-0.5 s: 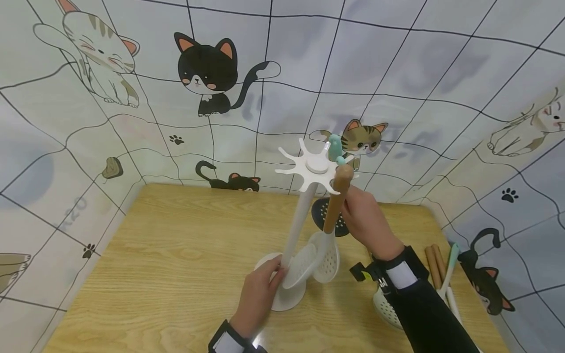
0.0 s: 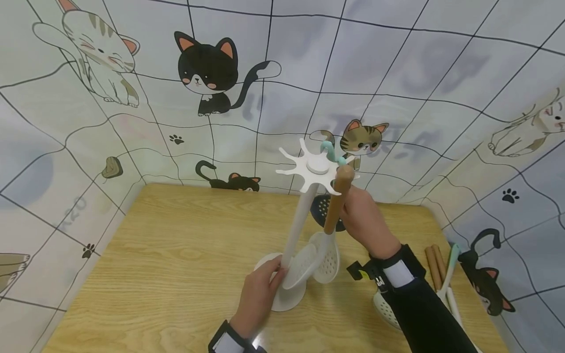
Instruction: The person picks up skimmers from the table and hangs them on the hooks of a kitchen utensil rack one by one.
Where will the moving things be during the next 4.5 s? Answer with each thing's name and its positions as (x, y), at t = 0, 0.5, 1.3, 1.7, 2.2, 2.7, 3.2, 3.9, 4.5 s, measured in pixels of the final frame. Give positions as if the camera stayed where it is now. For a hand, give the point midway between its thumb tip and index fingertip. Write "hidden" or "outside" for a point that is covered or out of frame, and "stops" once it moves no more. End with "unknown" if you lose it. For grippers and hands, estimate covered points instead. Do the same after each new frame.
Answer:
black skimmer with teal handle: (328, 194) (323, 196) (319, 197) (317, 201) stops
right hand: (336, 195) (331, 197) (323, 204) (321, 211) (315, 211) (319, 216) (333, 221) (351, 245) (381, 261)

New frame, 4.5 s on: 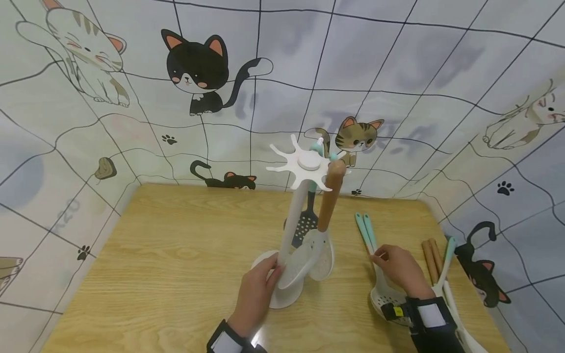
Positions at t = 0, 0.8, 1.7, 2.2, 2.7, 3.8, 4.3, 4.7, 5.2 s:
white skimmer with teal handle: (372, 255) (371, 259) (371, 260) (373, 258) (377, 255) (363, 239) (365, 240) (371, 244) (377, 246)
right hand: (377, 258) (379, 266) (377, 271) (377, 268) (380, 262) (361, 237) (359, 241) stops

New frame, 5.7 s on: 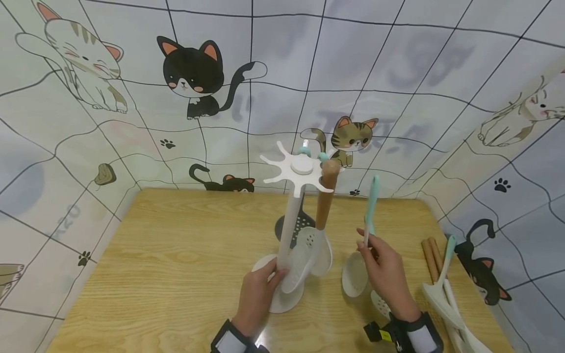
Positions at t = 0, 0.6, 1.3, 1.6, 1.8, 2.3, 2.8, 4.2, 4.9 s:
white skimmer with teal handle: (365, 240) (367, 239) (368, 241) (368, 244) (367, 246) (363, 246) (362, 246) (337, 248) (335, 247)
right hand: (362, 238) (363, 240) (360, 244) (361, 247) (359, 249) (358, 249) (357, 247) (329, 257) (333, 267)

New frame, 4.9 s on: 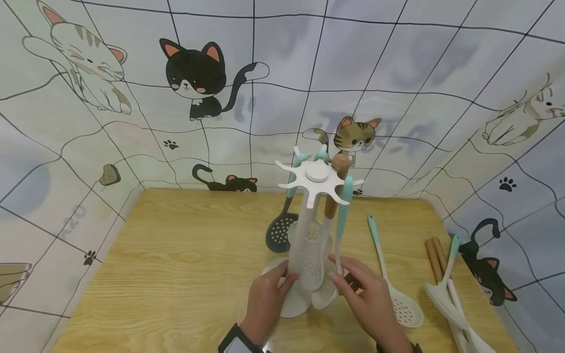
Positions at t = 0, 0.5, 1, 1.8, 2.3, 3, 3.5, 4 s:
right hand: (336, 267) (348, 270) unknown

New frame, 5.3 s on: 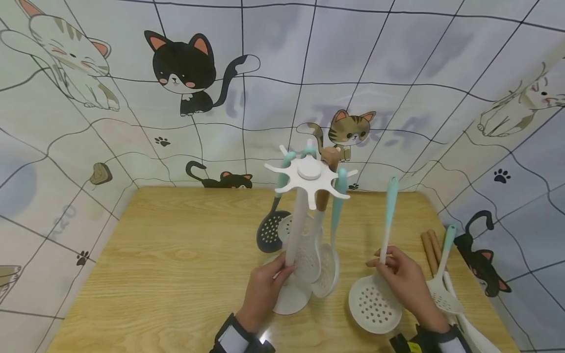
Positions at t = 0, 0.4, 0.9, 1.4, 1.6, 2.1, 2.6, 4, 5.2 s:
white skimmer with teal handle: (383, 256) (375, 256) (371, 254) (366, 257) (368, 256) (367, 256) (364, 256) (348, 257) (335, 256)
right hand: (378, 257) (371, 257) (368, 258) (363, 264) (364, 264) (363, 265) (361, 266) (344, 260) (330, 276)

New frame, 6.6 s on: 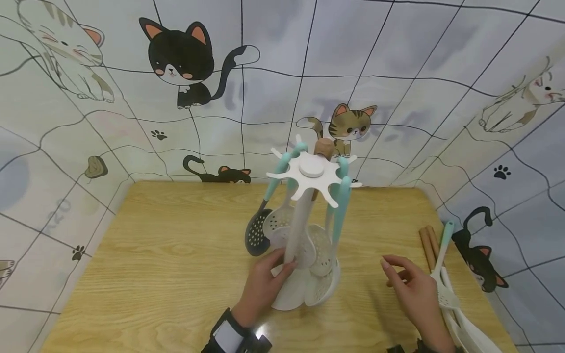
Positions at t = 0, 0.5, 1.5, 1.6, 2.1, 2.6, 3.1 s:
right hand: (387, 260) (421, 261) (447, 276) (447, 276) (436, 281) (435, 283) (431, 283)

